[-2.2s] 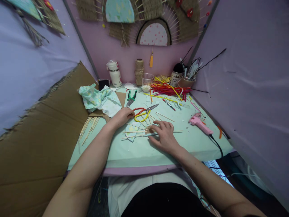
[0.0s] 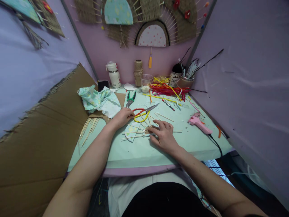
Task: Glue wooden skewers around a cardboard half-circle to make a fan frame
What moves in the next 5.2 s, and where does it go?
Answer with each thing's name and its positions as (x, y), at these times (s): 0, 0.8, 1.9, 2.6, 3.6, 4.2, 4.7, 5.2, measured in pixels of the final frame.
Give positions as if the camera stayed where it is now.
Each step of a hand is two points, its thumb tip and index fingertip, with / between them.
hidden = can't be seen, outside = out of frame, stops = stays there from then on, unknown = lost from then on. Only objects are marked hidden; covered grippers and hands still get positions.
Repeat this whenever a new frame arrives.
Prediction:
left hand: (134, 116)/(135, 117) (133, 116)/(134, 117) (133, 116)/(134, 117) (133, 117)/(139, 119) (136, 121)/(142, 125) (137, 121)/(142, 125) (136, 121)/(142, 125) (131, 120)/(132, 120)

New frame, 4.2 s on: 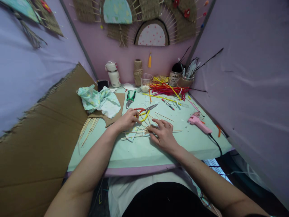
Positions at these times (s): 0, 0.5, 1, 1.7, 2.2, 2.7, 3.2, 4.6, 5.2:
pink hot glue gun: (199, 124) (199, 124) (199, 124) (198, 120) (203, 112) (160, 127) (159, 128) (159, 129) (177, 116)
thin wooden skewer: (139, 128) (139, 128) (139, 128) (135, 127) (134, 128) stops
left hand: (136, 121)/(142, 124) (136, 120)/(142, 124) (131, 120)/(132, 119) (127, 124)/(127, 124) (127, 122)/(127, 123) (125, 121)/(125, 121) stops
right hand: (150, 133)/(148, 129) (151, 133)/(148, 129) (152, 133)/(149, 129) (192, 122)/(198, 120) (199, 114)/(202, 119) (161, 130)/(164, 140) (159, 131)/(162, 139) (161, 133)/(167, 142) (177, 120)/(177, 127)

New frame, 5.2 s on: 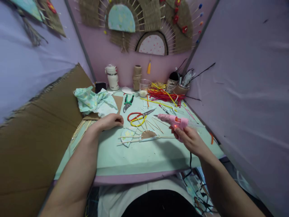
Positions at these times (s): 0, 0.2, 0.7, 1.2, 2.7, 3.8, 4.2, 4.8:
pink hot glue gun: (175, 122) (190, 118) (192, 124) (194, 128) stops
left hand: (122, 124)/(122, 124) (124, 124)/(124, 125) (126, 123)/(126, 124) (126, 124)/(126, 125) (127, 125)/(127, 126) (127, 125)/(127, 126) (126, 125)/(126, 126) (131, 126)/(137, 129)
right hand: (175, 126)/(174, 133) (187, 122)/(190, 124) (186, 123)/(190, 119) (150, 140)/(148, 138) (149, 140)/(144, 135) stops

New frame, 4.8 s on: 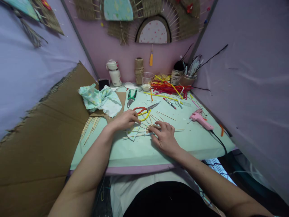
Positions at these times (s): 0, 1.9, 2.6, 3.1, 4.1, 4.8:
left hand: (135, 121)/(141, 124) (139, 124)/(145, 128) stops

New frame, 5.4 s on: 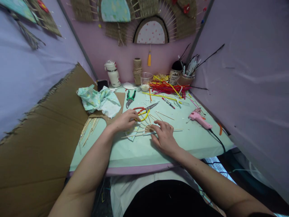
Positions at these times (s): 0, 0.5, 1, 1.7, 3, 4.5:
pink hot glue gun: (200, 119) (200, 119) (197, 117) (200, 115) (157, 127) (159, 128)
left hand: (134, 121)/(141, 122) (126, 131)/(125, 129) (124, 132)/(124, 132) (125, 128)/(123, 129) (121, 127)/(122, 128) (122, 128)/(123, 128)
right hand: (152, 134)/(150, 127) (161, 125)/(159, 121) (198, 118)/(205, 120) (197, 117)/(203, 120) (160, 131)/(161, 138) (161, 131)/(164, 139)

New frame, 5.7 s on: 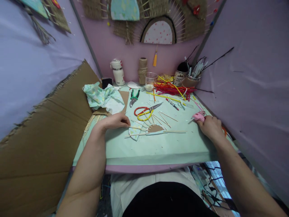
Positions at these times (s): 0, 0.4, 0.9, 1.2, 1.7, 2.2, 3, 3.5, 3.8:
right hand: (197, 119)/(205, 119) (187, 117)/(190, 112) (155, 136)/(152, 134) (154, 136)/(150, 132) stops

